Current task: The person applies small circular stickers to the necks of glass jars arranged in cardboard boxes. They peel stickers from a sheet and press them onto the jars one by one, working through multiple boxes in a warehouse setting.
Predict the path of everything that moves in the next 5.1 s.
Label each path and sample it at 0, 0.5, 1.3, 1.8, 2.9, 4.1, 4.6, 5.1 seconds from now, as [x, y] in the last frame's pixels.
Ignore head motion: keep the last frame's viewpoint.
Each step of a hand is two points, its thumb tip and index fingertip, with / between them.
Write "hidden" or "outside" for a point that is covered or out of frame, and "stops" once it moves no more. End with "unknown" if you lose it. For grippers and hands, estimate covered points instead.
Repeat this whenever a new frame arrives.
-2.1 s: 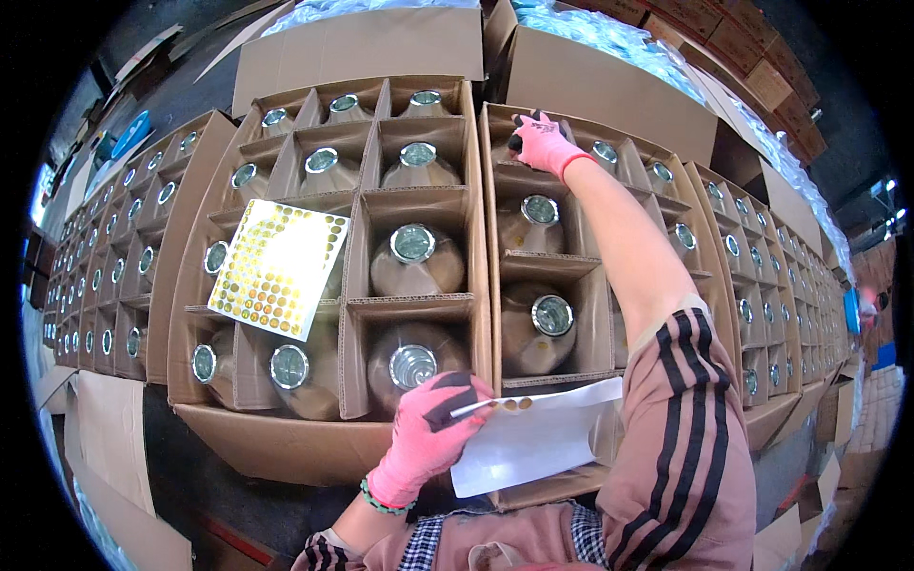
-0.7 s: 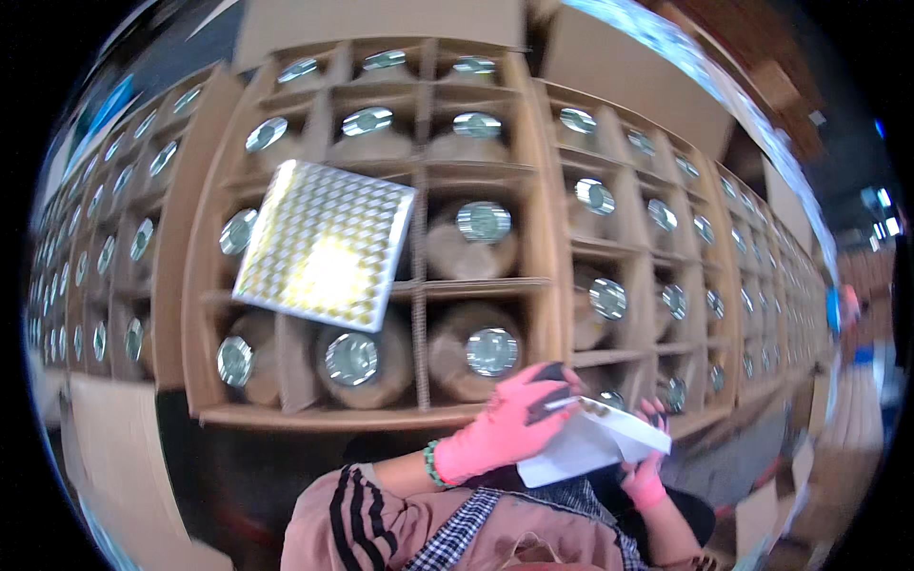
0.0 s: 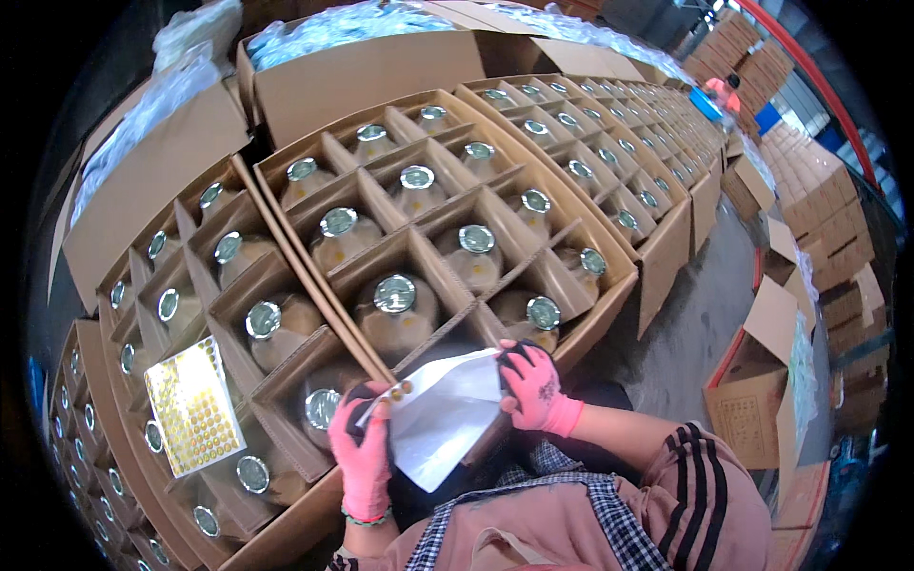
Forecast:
white backing sheet with a few gold stickers: [443, 414] [408, 426] [497, 507] [469, 521] [441, 518] [364, 471] [363, 395] [389, 425]
left hand: [380, 408]/[379, 405] [310, 408]/[313, 395] [422, 562]/[412, 548] outside outside outside unknown
right hand: [501, 401]/[496, 366] [484, 423]/[481, 396] [524, 466]/[488, 438] [502, 471]/[477, 476] [481, 499]/[462, 488] [419, 455]/[400, 438] [397, 390]/[398, 370] [402, 399]/[402, 376]

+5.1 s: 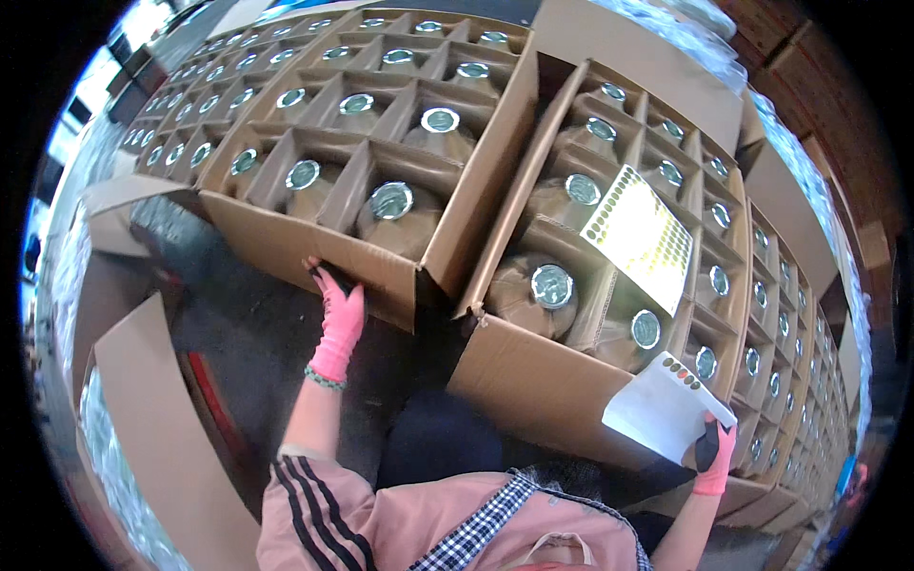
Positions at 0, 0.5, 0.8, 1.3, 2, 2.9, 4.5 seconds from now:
white backing sheet with a few gold stickers: [665, 408] [651, 443] [645, 438] [566, 406] [626, 386] [701, 328] [530, 393]
full sheet of round gold stickers: [641, 238] [641, 238] [641, 238] [641, 238] [641, 238] [641, 238] [556, 102]
left hand: [357, 281]/[314, 259] [358, 242]/[345, 238] [354, 262]/[340, 237] [326, 220]/[338, 231] [311, 218]/[321, 230] [507, 330]/[529, 278] [514, 138]/[496, 103]
right hand: [709, 411]/[709, 400] [704, 427]/[698, 414] [686, 428]/[682, 408] [591, 415]/[594, 396] [649, 393]/[663, 368] [719, 365]/[721, 363] [610, 356]/[609, 321]

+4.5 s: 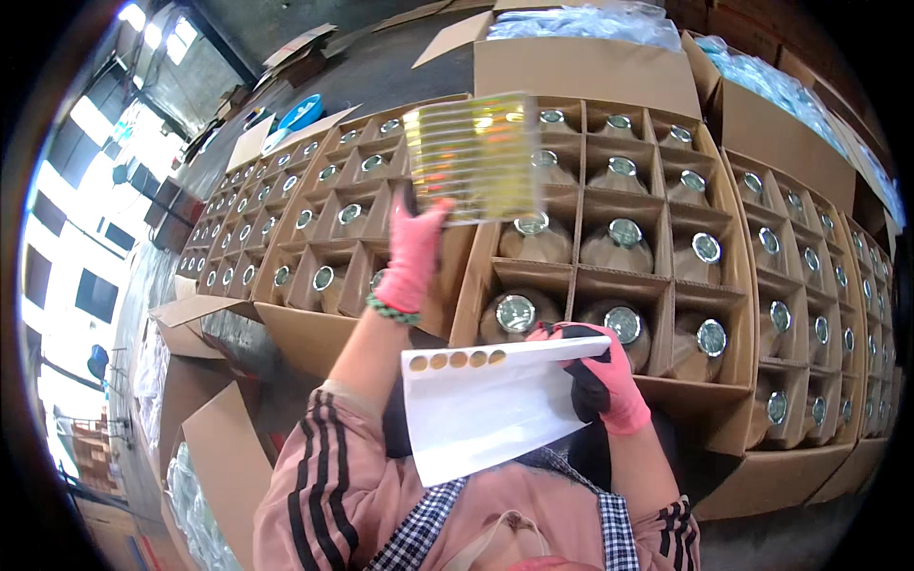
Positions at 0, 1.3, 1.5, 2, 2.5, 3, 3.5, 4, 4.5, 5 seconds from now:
white backing sheet with a few gold stickers: [493, 404] [535, 365] [509, 390] [516, 403] [516, 397] [519, 388] [523, 375] [523, 374] [542, 384] [545, 382]
full sheet of round gold stickers: [473, 158] [364, 231] stops
left hand: [447, 205]/[427, 183] [500, 344]/[500, 331] [505, 378]/[509, 355] [507, 377]/[507, 367] [506, 377]/[509, 359] [511, 368]/[514, 350] [521, 340]/[523, 336] [517, 333]/[521, 328] [519, 337]/[525, 334] [524, 340]/[528, 336]
right hand: [561, 357]/[556, 325] [599, 414]/[629, 354] [545, 381]/[555, 359] [561, 387]/[569, 373] [549, 385]/[564, 373] [558, 374]/[565, 363] [562, 357]/[560, 335] [555, 353]/[555, 338] [698, 355]/[701, 346] [695, 357]/[694, 346]

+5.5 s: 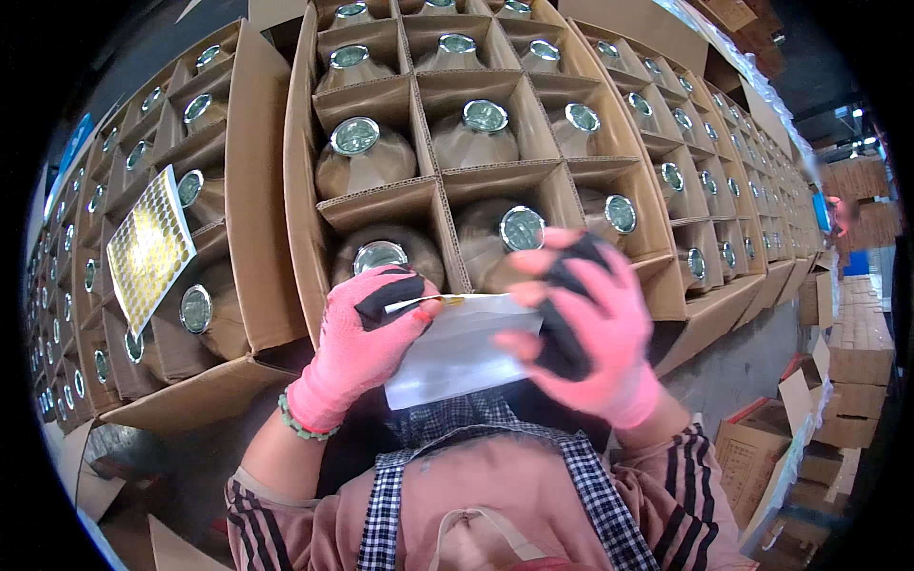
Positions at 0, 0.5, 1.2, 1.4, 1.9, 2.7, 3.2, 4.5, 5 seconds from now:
white backing sheet with a few gold stickers: [460, 348] [453, 361] [446, 360] [447, 360] [442, 355] [469, 413] [453, 395] [448, 367] [520, 377]
left hand: [430, 312]/[425, 302] [444, 331]/[435, 302] [439, 339]/[444, 316] [441, 339]/[442, 317] [434, 319]/[430, 300] [452, 402]/[451, 379] [450, 378]/[447, 359] [442, 348]/[445, 329] [494, 439]/[492, 422]
right hand: [518, 322]/[526, 281] [485, 324]/[489, 296] [482, 329]/[493, 308] [484, 325]/[496, 308] [487, 320]/[478, 302] [515, 268]/[511, 256] [514, 242]/[513, 222] [513, 317]/[516, 295] [390, 307]/[382, 296]

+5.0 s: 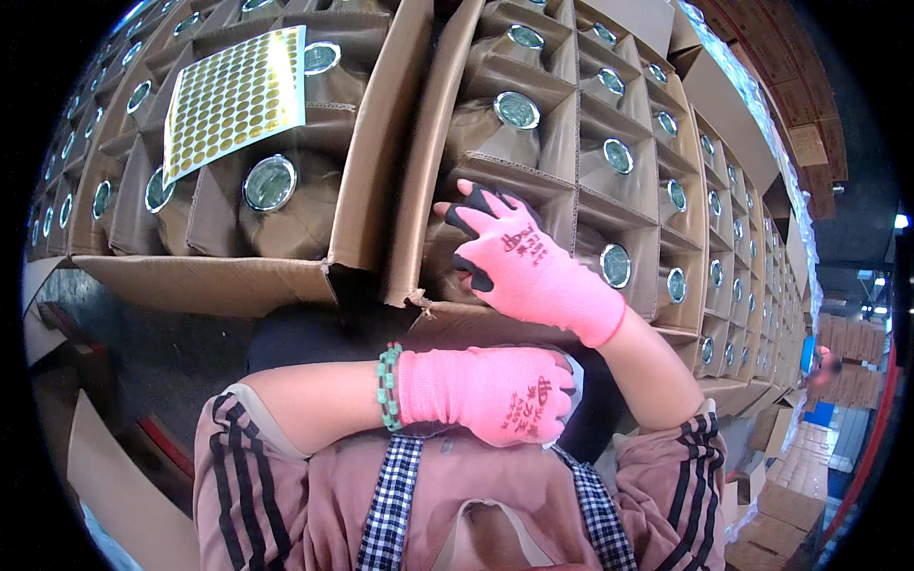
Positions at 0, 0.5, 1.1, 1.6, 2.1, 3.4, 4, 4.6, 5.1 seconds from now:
white backing sheet with a few gold stickers: [574, 388] [561, 387] [557, 363] [552, 348] [553, 340] [569, 336] [566, 335] [550, 330] [551, 336]
left hand: [529, 438]/[533, 421] [537, 409]/[537, 392] [569, 330]/[570, 311] [568, 307]/[562, 297] [561, 302]/[562, 293] [555, 285]/[553, 281] [557, 283]/[557, 277] [561, 281]/[558, 276] [555, 290]/[554, 275]
right hand: [477, 279]/[476, 266] [495, 247]/[494, 209] [595, 337]/[611, 312] [596, 311]/[608, 297] [584, 314]/[605, 301] [670, 214]/[675, 203] [664, 197]/[665, 176] [579, 300]/[595, 285] [582, 287]/[594, 273]

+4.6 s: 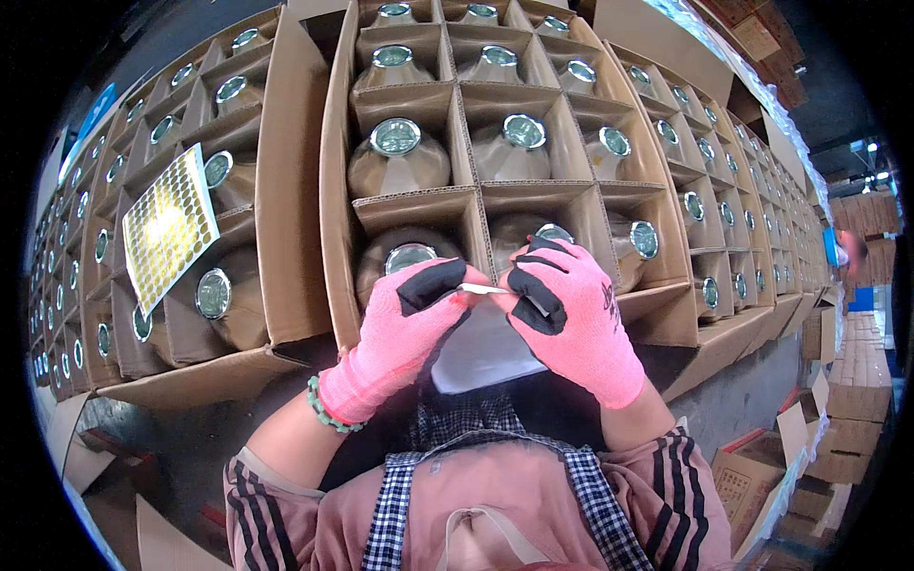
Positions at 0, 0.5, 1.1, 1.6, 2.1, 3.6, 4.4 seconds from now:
white backing sheet with a few gold stickers: [483, 345] [485, 351] [490, 338] [506, 333] [507, 333] [481, 258] [699, 227]
left hand: [475, 295]/[478, 288] [474, 305]/[476, 287] [473, 290]/[476, 273] [479, 296]/[480, 284] [480, 289]/[479, 272] [404, 272]/[406, 251] [394, 255]/[417, 241]
right hand: [507, 304]/[516, 284] [503, 292]/[502, 275] [524, 288]/[527, 257] [512, 161]/[508, 146] [531, 141]/[531, 112] [573, 267]/[565, 241] [734, 264]/[730, 242]

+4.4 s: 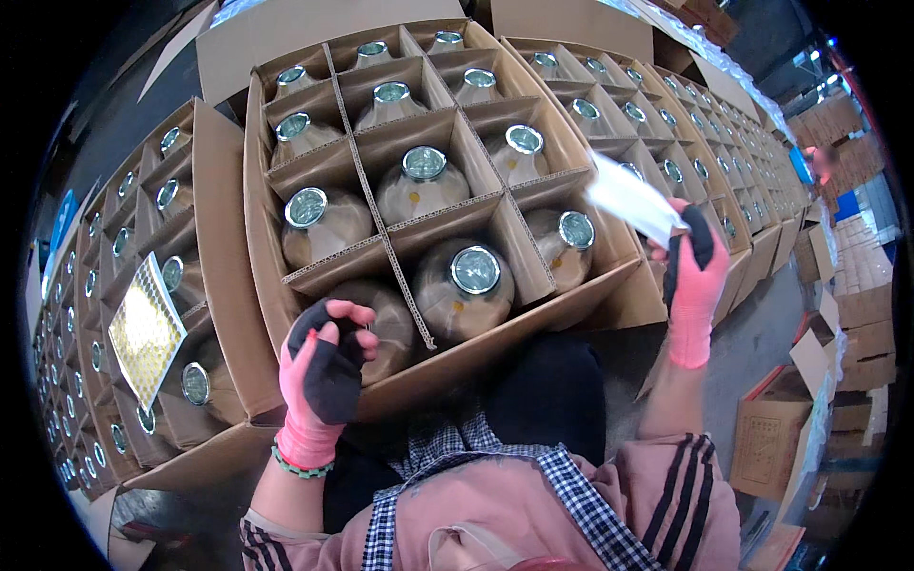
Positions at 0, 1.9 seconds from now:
white backing sheet with a few gold stickers: [634, 200] [587, 225]
left hand: [320, 322]/[340, 301] [371, 324]/[390, 310]

